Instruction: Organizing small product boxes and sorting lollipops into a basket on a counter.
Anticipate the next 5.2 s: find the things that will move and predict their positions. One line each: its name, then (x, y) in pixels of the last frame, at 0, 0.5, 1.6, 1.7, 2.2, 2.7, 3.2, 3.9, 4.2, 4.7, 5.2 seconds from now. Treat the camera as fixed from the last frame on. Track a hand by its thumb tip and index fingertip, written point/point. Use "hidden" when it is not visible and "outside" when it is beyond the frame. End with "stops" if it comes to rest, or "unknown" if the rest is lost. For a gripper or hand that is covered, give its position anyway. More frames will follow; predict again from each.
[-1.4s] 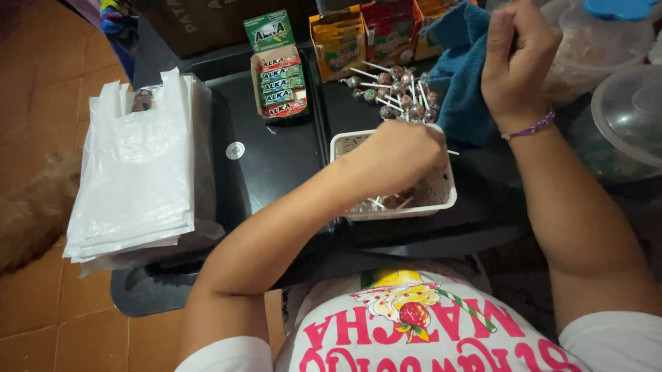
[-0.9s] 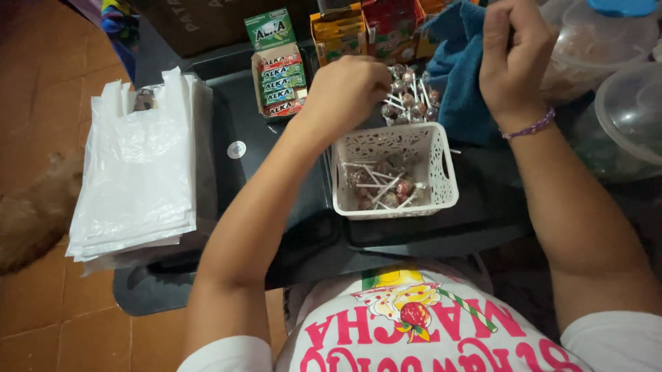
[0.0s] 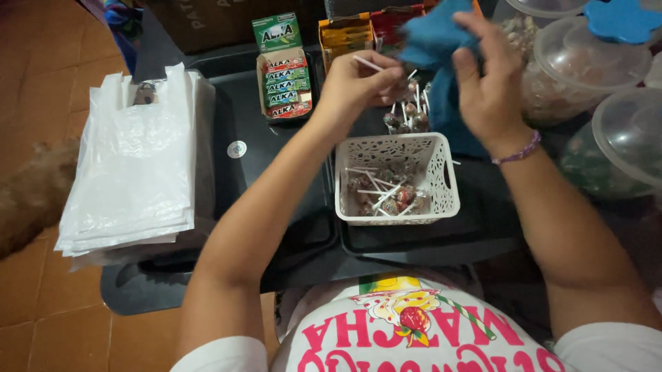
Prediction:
blue cloth: (443, 62) (415, 104) (441, 58) (391, 81) (429, 96) (462, 78) (408, 80) (478, 80) (467, 81) (451, 80) (431, 101)
wrapped lollipop with white stick: hidden hidden (394, 78) (395, 81) (402, 98) (406, 170) stops
wrapped lollipop with white stick: hidden hidden hidden hidden hidden hidden hidden (362, 97) (367, 94) (367, 75) hidden
left hand: (399, 72)/(397, 72) (390, 118)/(385, 119) (399, 97)/(399, 77) (405, 93)/(407, 86) (391, 128)/(391, 135) (383, 136)/(386, 134) (402, 82)/(404, 85) (404, 168)/(375, 155) (368, 105)/(376, 89) (367, 87)/(362, 93) (407, 118)/(386, 118)
right hand: (461, 52)/(458, 18) (429, 114)/(424, 98) (456, 68)/(457, 21) (420, 99)/(421, 40) (439, 105)/(435, 83) (489, 47)/(493, 46) (418, 105)/(410, 66) (537, 27)/(533, 65) (508, 30)/(503, 60) (470, 41)/(466, 34) (440, 70)/(448, 80)

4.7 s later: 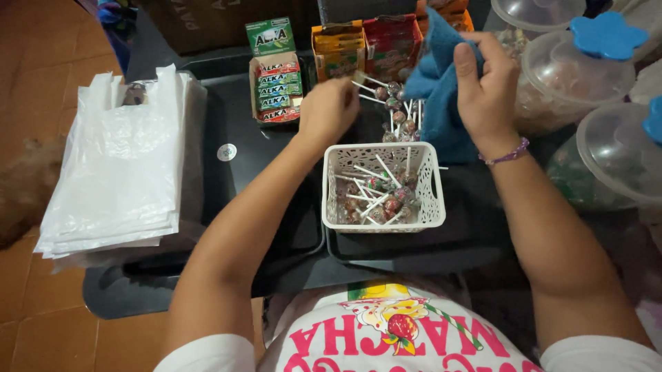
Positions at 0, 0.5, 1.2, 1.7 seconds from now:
blue cloth: (439, 88) (419, 109) (453, 105) (454, 97)
left hand: (356, 92)/(352, 98) (394, 125)/(373, 125) (363, 139)/(350, 146) (396, 135)/(379, 122)
right hand: (458, 49)/(454, 42) (428, 78)/(436, 88) (467, 63)/(475, 59) (479, 54)/(481, 51)

